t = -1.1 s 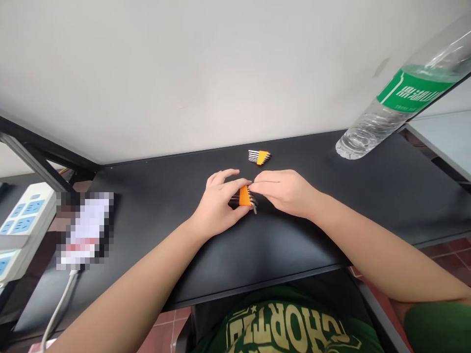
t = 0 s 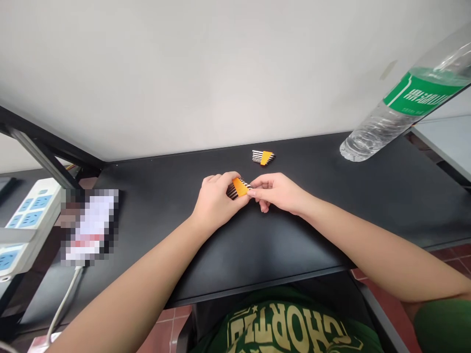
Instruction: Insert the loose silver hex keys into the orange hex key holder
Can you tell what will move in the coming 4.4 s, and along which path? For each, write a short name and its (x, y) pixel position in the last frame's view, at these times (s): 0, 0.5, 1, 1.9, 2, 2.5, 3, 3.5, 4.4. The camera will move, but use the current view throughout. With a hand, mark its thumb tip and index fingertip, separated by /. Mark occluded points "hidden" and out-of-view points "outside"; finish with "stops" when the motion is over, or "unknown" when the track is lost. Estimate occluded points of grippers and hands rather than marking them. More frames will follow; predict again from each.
orange holder with hex key set: (240, 186) (234, 179) (232, 183) hidden hidden hidden hidden hidden hidden
orange hex key holder: (266, 157) (264, 158) (256, 197) (250, 190) (248, 190) (246, 190) (242, 187) (238, 185) (240, 181)
large silver hex key: hidden hidden hidden hidden hidden (254, 180) (253, 177) (260, 172) (254, 180)
left hand: (247, 193)/(240, 180) (241, 189)/(241, 172) (232, 186)/(242, 173) (255, 202)/(249, 185) (254, 200)/(247, 184) (252, 201)/(246, 187) (249, 198)/(244, 186) (244, 193)/(238, 181) (246, 191)/(243, 176)
right hand: (246, 192)/(249, 195) (267, 174)/(262, 164) (259, 202)/(250, 191) (253, 189)/(259, 196) (254, 185)/(262, 194) (252, 192)/(252, 190) (254, 183)/(265, 191) (267, 169)/(277, 179) (272, 183)/(266, 186)

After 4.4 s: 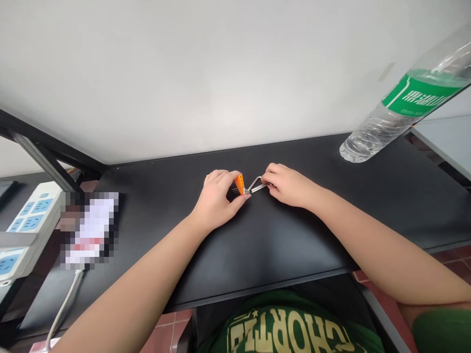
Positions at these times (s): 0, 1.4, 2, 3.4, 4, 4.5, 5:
large silver hex key: (255, 182) (255, 185) (253, 180) (255, 183) (262, 182) (270, 175) (270, 175)
silver hex key: (258, 187) hidden (262, 193) (266, 197) (262, 184) (268, 179) (268, 179)
silver hex key: (258, 189) hidden (271, 196) (263, 198) (261, 186) hidden hidden
right hand: (272, 185)/(267, 189) (264, 180)/(259, 182) (266, 185)/(263, 190) (268, 187)/(260, 191) (275, 187)/(265, 186) (249, 196)/(254, 202) (248, 198)/(257, 203)

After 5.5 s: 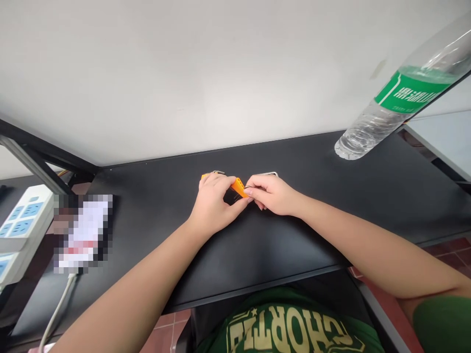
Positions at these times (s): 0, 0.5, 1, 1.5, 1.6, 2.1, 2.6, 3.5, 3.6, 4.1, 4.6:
orange hex key holder: (238, 187) (237, 187) (229, 182) (229, 182) (229, 182) (231, 183) (232, 184) (234, 186) stops
large silver hex key: (266, 174) (266, 174) (266, 174) (266, 174) (262, 175) (263, 175) (263, 176) (263, 179) (264, 181) (265, 185) (261, 187)
silver hex key: (263, 178) (263, 178) (263, 178) (263, 178) (261, 180) hidden hidden (266, 181) (267, 183) (264, 187) (261, 189)
silver hex key: hidden hidden hidden hidden hidden hidden hidden (273, 183) (270, 184) (264, 189) (260, 191)
bunch of small silver hex keys: (247, 191) (249, 183) (254, 190) (257, 195) (256, 196) (254, 194) (263, 191) (265, 192) (265, 192) (264, 191) (262, 194)
left hand: (249, 197)/(240, 188) (242, 195)/(236, 186) (238, 190)/(229, 181) (237, 190)/(229, 181) (237, 190)/(229, 182) (239, 191)/(232, 183) (240, 193)/(233, 184) (242, 195)/(235, 190) (242, 194)/(235, 187) (242, 195)/(235, 190) (243, 197)/(236, 193)
right hand: (245, 190)/(251, 199) (254, 175)/(260, 186) (257, 181)/(269, 190) (263, 187)/(275, 193) (264, 187)/(276, 192) (262, 194)/(262, 195) (273, 190)/(268, 190) (278, 176)/(258, 174) (276, 177)/(261, 178) (269, 194)/(269, 191) (273, 186)/(272, 187)

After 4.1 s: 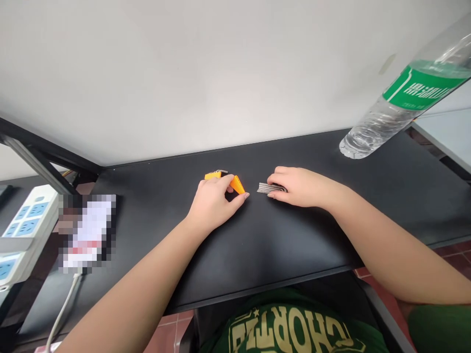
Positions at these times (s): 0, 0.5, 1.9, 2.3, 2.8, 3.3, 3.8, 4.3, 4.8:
orange hex key holder: (238, 185) (239, 186) (241, 187) (242, 189) (247, 197) (244, 191) (249, 200) (247, 195) (246, 195)
large silver hex key: (268, 184) (264, 186) (252, 185) (252, 184) (251, 187) (252, 182) (251, 187) (252, 183) (252, 183)
left hand: (246, 195)/(238, 190) (247, 196)/(239, 193) (248, 197)/(242, 191) (249, 200)/(244, 189) (252, 207)/(247, 196) (251, 203)/(245, 192) (256, 212)/(250, 202) (254, 207)/(248, 196) (254, 207)/(248, 197)
right hand: (272, 194)/(273, 191) (276, 185)/(275, 186) (268, 187)/(257, 190) (268, 185)/(258, 189) (273, 186)/(259, 193) (270, 184)/(257, 188) (268, 190)/(253, 194) (275, 186)/(275, 188) (275, 189)/(277, 193)

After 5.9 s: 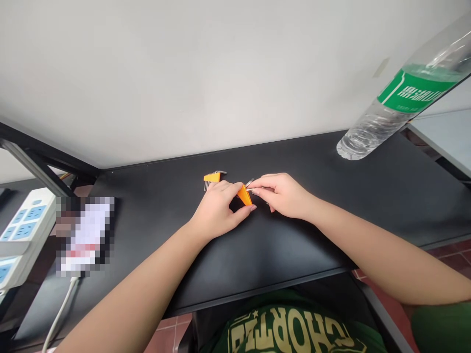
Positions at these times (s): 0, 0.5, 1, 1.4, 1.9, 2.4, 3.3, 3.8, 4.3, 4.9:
orange hex key holder: (244, 195) (246, 198) (246, 197) (246, 201) (248, 204) stops
left hand: (252, 206)/(247, 194) (253, 207)/(249, 196) (254, 208)/(248, 191) (256, 215)/(252, 194) (258, 218)/(254, 198) (258, 218)/(251, 198) (259, 220)/(256, 203) stops
right hand: (255, 190)/(245, 192) (258, 190)/(257, 178) (257, 188)/(249, 178) (261, 186)/(254, 183) (252, 195)/(254, 197) (264, 187)/(267, 192) (268, 194)/(268, 197) (267, 195)/(269, 196) (270, 195)/(273, 196) (263, 193)/(251, 193)

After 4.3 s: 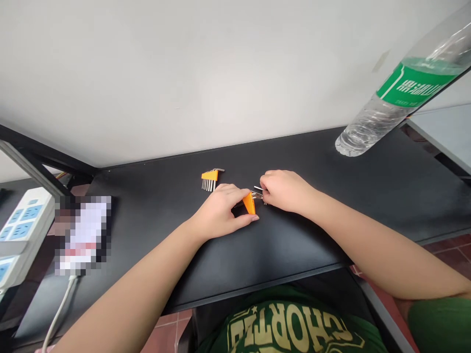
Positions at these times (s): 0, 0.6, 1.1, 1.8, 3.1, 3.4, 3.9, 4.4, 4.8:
orange hex key holder: (249, 203) (247, 201) (248, 200) (247, 201) (245, 198) (245, 197) (245, 197) (245, 198) (243, 194)
silver hex key: (259, 188) (255, 185) (259, 184) (251, 191) stops
left hand: (257, 218)/(253, 201) (256, 215)/(250, 200) (255, 214)/(250, 199) (254, 213)/(250, 199) (254, 209)/(246, 202) (253, 209)/(246, 201) (253, 208)/(245, 201) (252, 208)/(246, 201) (252, 205)/(244, 195)
right hand: (267, 193)/(270, 194) (261, 191)/(249, 191) (257, 188)/(250, 187) (256, 192)/(247, 197) (261, 190)/(256, 196) (261, 189)/(255, 194) (261, 191)/(255, 196) (255, 199)/(249, 197) (258, 193)/(261, 196)

